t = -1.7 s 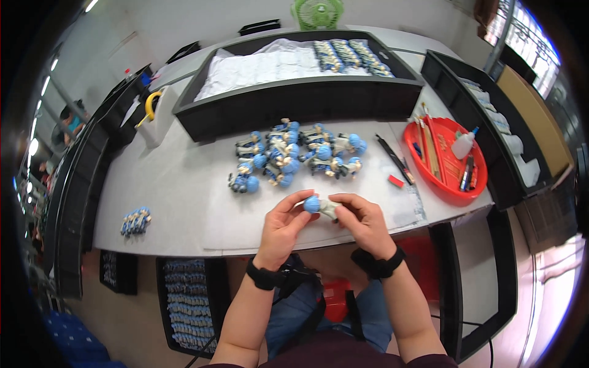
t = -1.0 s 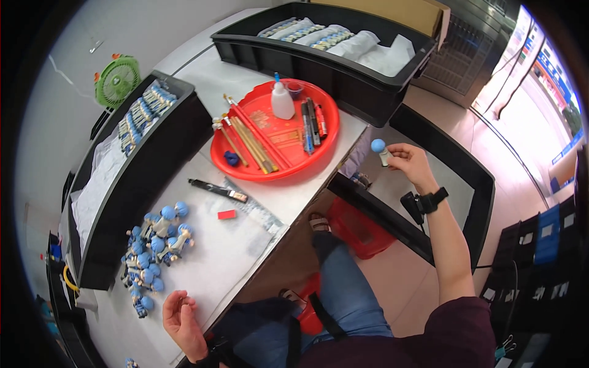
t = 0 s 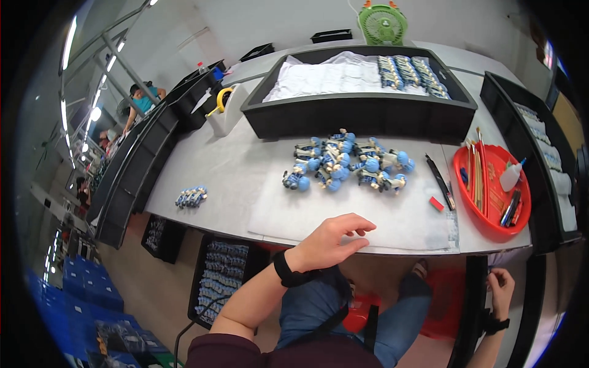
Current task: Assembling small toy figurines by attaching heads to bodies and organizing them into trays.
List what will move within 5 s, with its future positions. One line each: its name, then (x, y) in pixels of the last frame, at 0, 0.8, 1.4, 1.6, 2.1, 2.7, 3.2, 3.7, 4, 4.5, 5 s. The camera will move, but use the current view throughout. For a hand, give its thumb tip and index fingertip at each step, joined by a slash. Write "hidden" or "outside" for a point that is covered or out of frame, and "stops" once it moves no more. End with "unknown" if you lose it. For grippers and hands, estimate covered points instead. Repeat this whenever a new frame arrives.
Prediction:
blue-haired toy figurine: (294, 175) (331, 198) (355, 209) stops
left hand: (361, 239)/(369, 224) (341, 205)/(338, 182) (354, 223)/(352, 189) (355, 223)/(351, 190) (354, 219)/(352, 191) (353, 219)/(354, 193) (354, 221)/(354, 193) (354, 222)/(353, 193) (354, 223)/(354, 193) (354, 228)/(354, 191) (352, 230)/(352, 191)
right hand: (491, 277)/(492, 273) (354, 237)/(358, 216) (364, 230)/(369, 202) unknown

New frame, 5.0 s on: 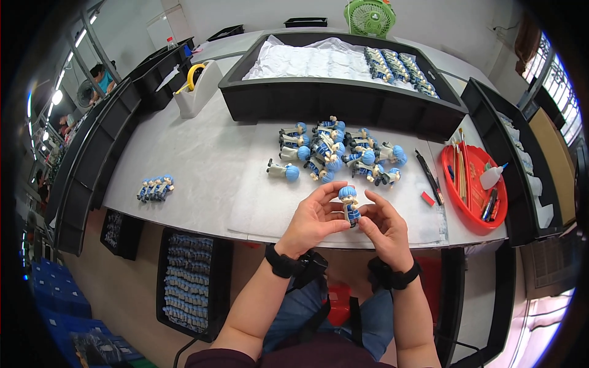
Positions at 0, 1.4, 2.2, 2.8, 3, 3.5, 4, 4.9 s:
blue-haired toy figurine: (350, 203) (482, 269) (465, 267) hidden hidden hidden hidden hidden
blue-haired toy figurine: (284, 171) (284, 171) (284, 171) (279, 174) (292, 183) (355, 202) stops
left hand: (349, 226)/(347, 184) (323, 212)/(323, 192) (328, 218)/(329, 201) (279, 182)/(288, 164) (292, 195)/(298, 177) (346, 199)/(352, 181) (360, 216)/(354, 181) (361, 217)/(354, 182)
right hand: (362, 221)/(367, 192) (483, 274)/(483, 269) (467, 266)/(466, 268) (440, 274)/(439, 261) (397, 263)/(394, 252) (358, 224)/(364, 200) (357, 225)/(363, 207) (358, 227)/(363, 208)

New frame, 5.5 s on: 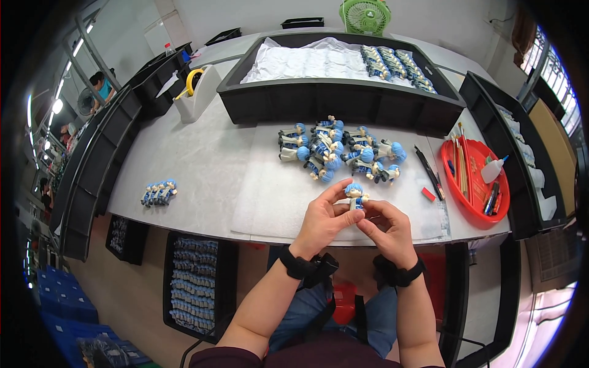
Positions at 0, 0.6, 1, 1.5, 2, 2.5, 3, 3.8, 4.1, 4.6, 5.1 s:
left hand: (361, 213)/(352, 180) (360, 213)/(353, 180) (361, 214)/(353, 181) (362, 214)/(354, 181) (363, 214)/(354, 180) (360, 208)/(354, 180) (351, 200)/(354, 180) (345, 194)/(351, 184) (346, 194)/(351, 184) (346, 196)/(350, 188) (331, 204)/(335, 189)
right hand: (359, 222)/(363, 204) (360, 223)/(363, 204) (360, 223)/(363, 204) (360, 223)/(364, 205) (361, 223)/(364, 204) (363, 221)/(365, 204) (372, 213)/(367, 201) (367, 223)/(366, 203) (368, 221)/(367, 202) (363, 224)/(365, 202) (357, 215)/(349, 200)

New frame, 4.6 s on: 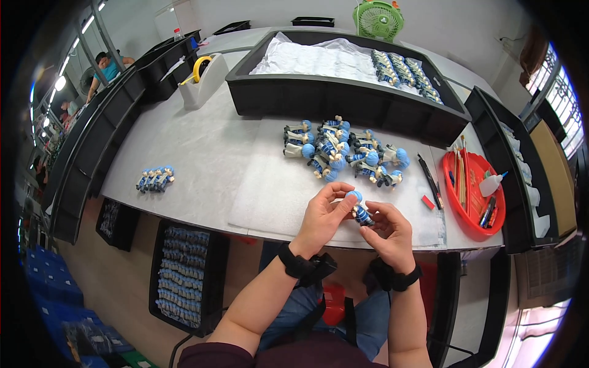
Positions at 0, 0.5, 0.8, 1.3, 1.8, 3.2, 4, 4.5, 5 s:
blue-haired toy figurine: (359, 208) (347, 207) (425, 268) (470, 273) (470, 271) hidden hidden hidden hidden
blue-haired toy figurine: (332, 159) (332, 159) (332, 159) (332, 159) (332, 159) (362, 200) (364, 200) (363, 204) (368, 204)
left hand: (350, 197)/(354, 189) (335, 203)/(340, 189) (340, 209)/(339, 185) (325, 210)/(332, 194) (349, 216)/(352, 203) (359, 208)/(356, 183) (359, 207)/(358, 182) (352, 199)/(356, 188) (353, 204)/(358, 192)
right hand: (364, 226)/(368, 204) (360, 216)/(353, 201) (427, 276)/(427, 258) (470, 274)/(472, 271) (469, 272)/(477, 266) (367, 217)/(371, 193) (373, 215)/(380, 187) (375, 214)/(376, 191) (385, 207)/(379, 192)

